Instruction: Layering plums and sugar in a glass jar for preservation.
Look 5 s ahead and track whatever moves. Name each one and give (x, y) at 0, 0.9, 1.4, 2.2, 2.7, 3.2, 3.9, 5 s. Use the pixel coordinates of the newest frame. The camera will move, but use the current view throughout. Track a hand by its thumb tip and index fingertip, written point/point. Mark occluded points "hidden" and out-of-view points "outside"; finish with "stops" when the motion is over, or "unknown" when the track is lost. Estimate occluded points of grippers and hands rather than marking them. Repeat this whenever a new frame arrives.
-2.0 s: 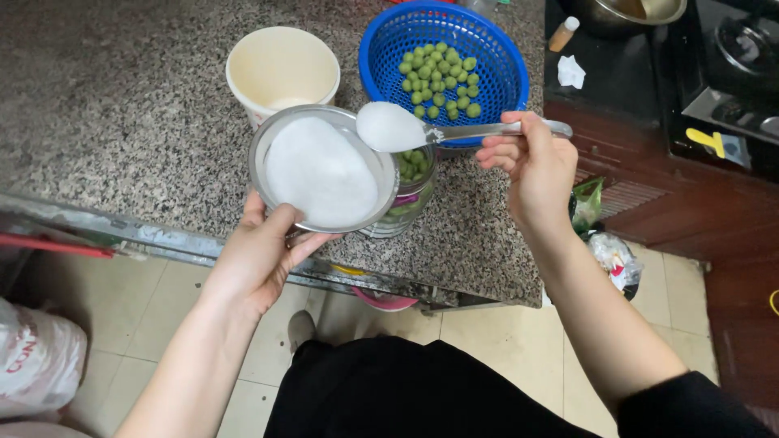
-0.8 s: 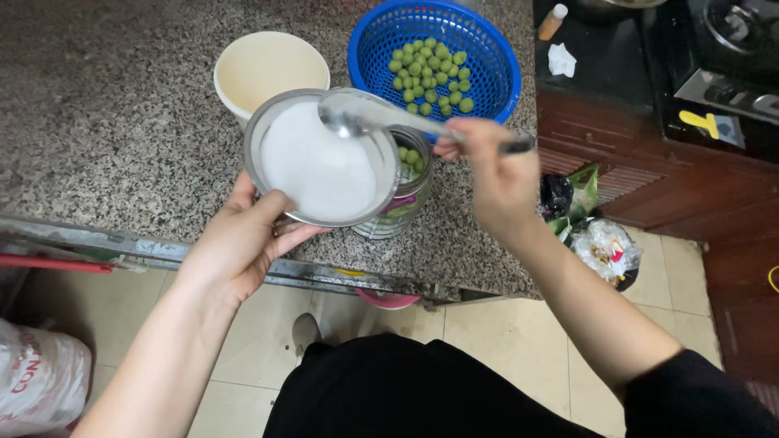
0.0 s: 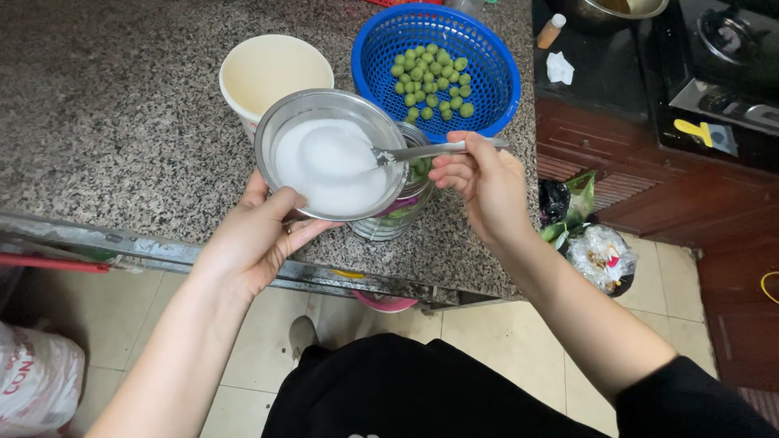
steel bowl of sugar: (331, 155) (304, 146) (309, 141) (326, 141) (330, 138) (319, 127) (295, 95) (275, 95)
large metal spoon: (402, 153) (470, 142) (471, 141) (427, 150) (406, 151) (437, 137) (449, 140) (427, 122)
left hand: (299, 201)/(285, 162) (277, 195)/(261, 158) (277, 189)/(272, 148) (295, 188)/(287, 143) (297, 185)/(292, 148) (287, 171)/(284, 130) (258, 135)/(258, 93) (231, 133)/(241, 91)
right hand: (474, 138)/(450, 136) (530, 134)/(507, 133) (517, 141)/(496, 136) (476, 135)/(454, 141) (474, 133)/(454, 136) (517, 135)/(491, 133) (515, 147)/(495, 142) (484, 129)/(470, 137)

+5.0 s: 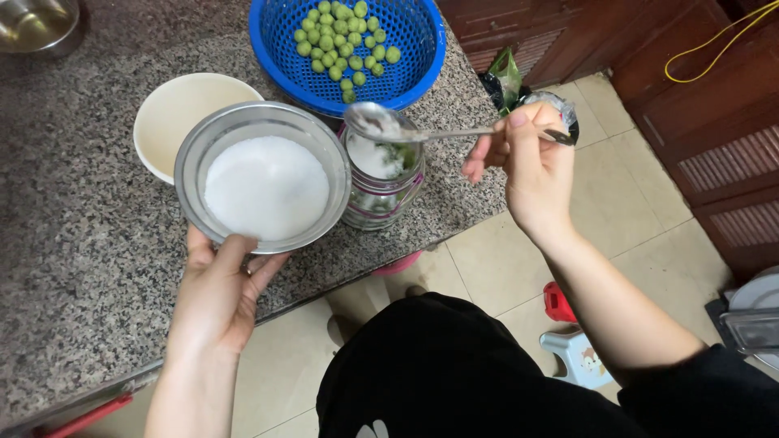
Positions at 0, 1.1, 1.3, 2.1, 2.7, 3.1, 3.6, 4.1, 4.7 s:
steel bowl of sugar: (263, 178) (298, 157) (290, 160) (273, 166) (268, 177) (270, 192) (210, 264) (186, 274) (198, 245)
large metal spoon: (448, 133) (361, 189) (381, 181) (428, 176) (437, 165) (376, 195) (244, 260) (206, 264) (201, 264)
left hand: (250, 245)/(221, 192) (282, 212)/(236, 168) (274, 213)/(229, 173) (258, 218)/(219, 180) (254, 231)/(219, 189) (248, 259)/(233, 214) (209, 322)/(185, 292) (216, 304)/(197, 297) (286, 61)/(254, 48)
right hand: (515, 116)/(502, 128) (437, 195)/(415, 188) (459, 190)/(438, 182) (486, 175)/(464, 172) (496, 150)/(470, 162) (448, 196)/(429, 200) (313, 262)/(305, 249) (426, 85)/(415, 74) (439, 23)/(445, 21)

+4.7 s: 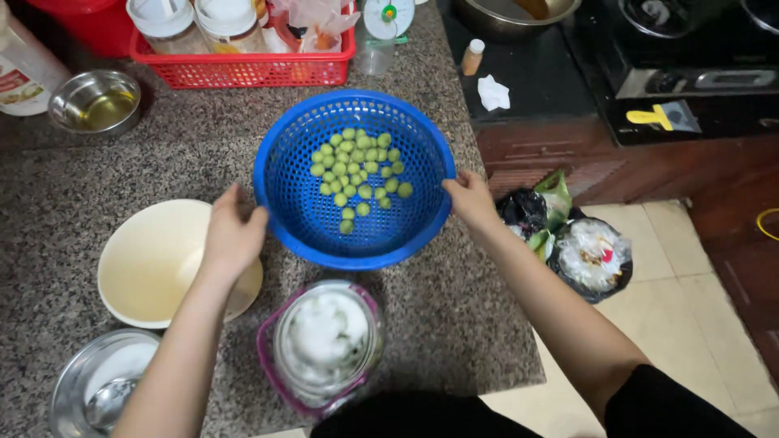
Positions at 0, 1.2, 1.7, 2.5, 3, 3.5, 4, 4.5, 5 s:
blue plastic colander: (354, 179) (356, 120) (357, 157) (362, 150) stops
handful of green plums: hidden hidden hidden (365, 198) (364, 184) (363, 170) (357, 172) (339, 326) (341, 322)
left hand: (261, 211)/(238, 191) (280, 177)/(259, 163) (282, 186)/(265, 132) (353, 228)/(339, 167) (359, 202)/(352, 161) (359, 174)/(361, 139) (334, 188)/(340, 144) (316, 357)/(312, 300) (327, 363)/(316, 300)
right hand: (441, 182)/(453, 175) (449, 126)/(463, 110) (431, 144)/(438, 106) (389, 222)/(372, 166) (376, 200)/(366, 161) (356, 182)/(361, 145) (357, 197)/(346, 144) (355, 345)/(321, 290) (359, 354)/(335, 282)

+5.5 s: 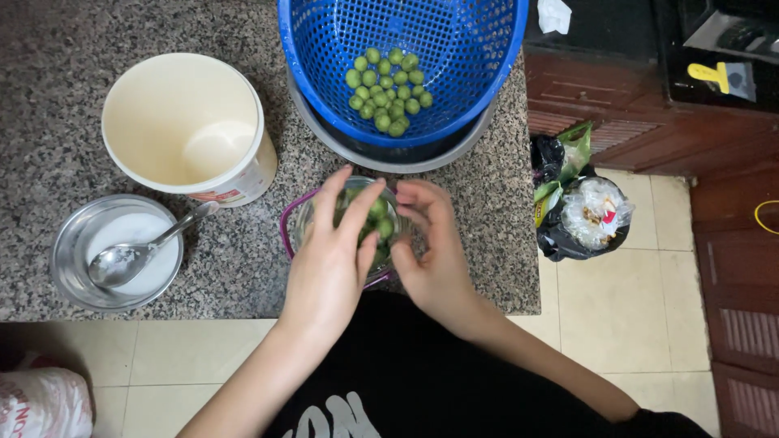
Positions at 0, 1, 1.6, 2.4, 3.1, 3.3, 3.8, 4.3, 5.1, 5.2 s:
handful of green plums: hidden hidden hidden (394, 88) (400, 80) (399, 77) (409, 51) (367, 194) (357, 246) (361, 247)
left hand: (367, 237)/(381, 182) (337, 244)/(322, 245) (346, 238)/(330, 232) (379, 127)/(362, 52) (390, 112)/(383, 52) (391, 108)/(392, 55) (392, 85)/(409, 39) (344, 232)/(365, 163) (344, 285)/(361, 210) (347, 281)/(363, 207)
right hand: (400, 240)/(399, 186) (389, 228)/(383, 221) (392, 201)/(383, 179) (400, 130)/(426, 70) (405, 108)/(414, 56) (402, 107)/(407, 53) (407, 78)/(412, 30) (368, 224)/(371, 153) (375, 272)/(370, 205) (391, 271)/(373, 216)

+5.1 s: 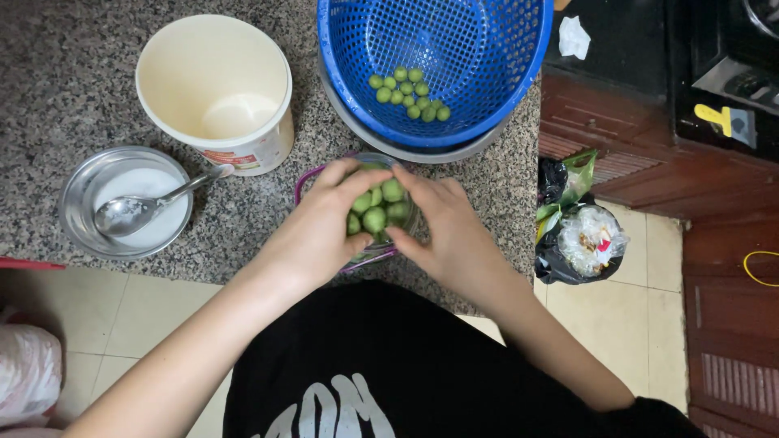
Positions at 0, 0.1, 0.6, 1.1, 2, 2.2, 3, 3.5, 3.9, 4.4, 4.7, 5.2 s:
handful of green plums: (376, 207) (380, 209) (376, 208) (288, 201) (259, 241) (225, 254) (274, 246) (291, 244) (290, 246) (279, 248) (275, 247) (273, 252)
left hand: (359, 244)/(385, 172) (363, 240)/(388, 168) (355, 231)/(381, 176) (313, 213)/(314, 172) (279, 244)/(277, 212) (250, 258)/(248, 227) (293, 251)/(276, 201) (312, 253)/(297, 211) (310, 252)/(299, 213) (299, 255)/(291, 219) (298, 259)/(288, 221) (296, 260)/(287, 225)
right hand: (391, 234)/(393, 170) (406, 236)/(395, 181) (396, 197)/(391, 168) (364, 211)/(373, 192) (357, 246)/(356, 233) (335, 219)/(334, 208) (331, 241)/(326, 227) (337, 242)/(329, 230) (334, 239)/(328, 211) (349, 222)/(345, 218) (339, 225)/(340, 219) (349, 248)/(362, 240)

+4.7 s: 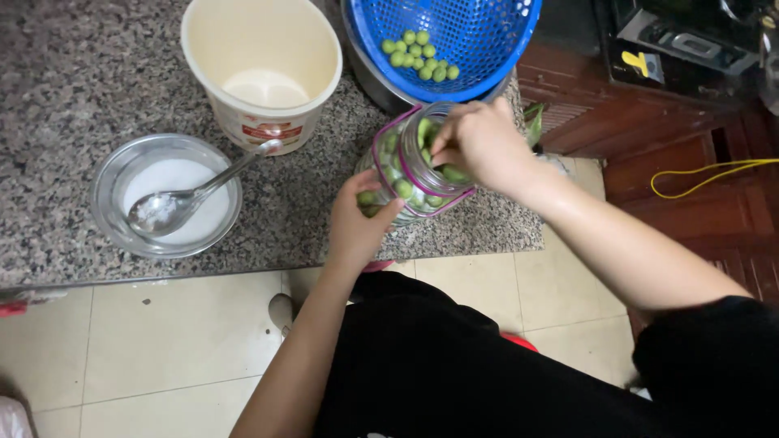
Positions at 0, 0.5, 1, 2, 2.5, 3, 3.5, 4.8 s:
handful of green plums: (368, 202) (369, 206) (368, 207) (367, 203) (366, 203) (367, 199) hidden (496, 144)
left hand: (400, 206)/(371, 178) (402, 205)/(370, 182) (402, 205)/(371, 184) (403, 206)/(372, 182) (402, 203)/(370, 180) (399, 202)/(372, 174) (486, 175)/(514, 147) (499, 163)/(493, 131)
right hand: (435, 167)/(436, 160) (461, 179)/(464, 173) (446, 174)/(474, 184) (460, 174)/(470, 162) (450, 174)/(473, 181) (462, 148)/(460, 134) (493, 119)/(490, 114) (508, 126)/(501, 117)

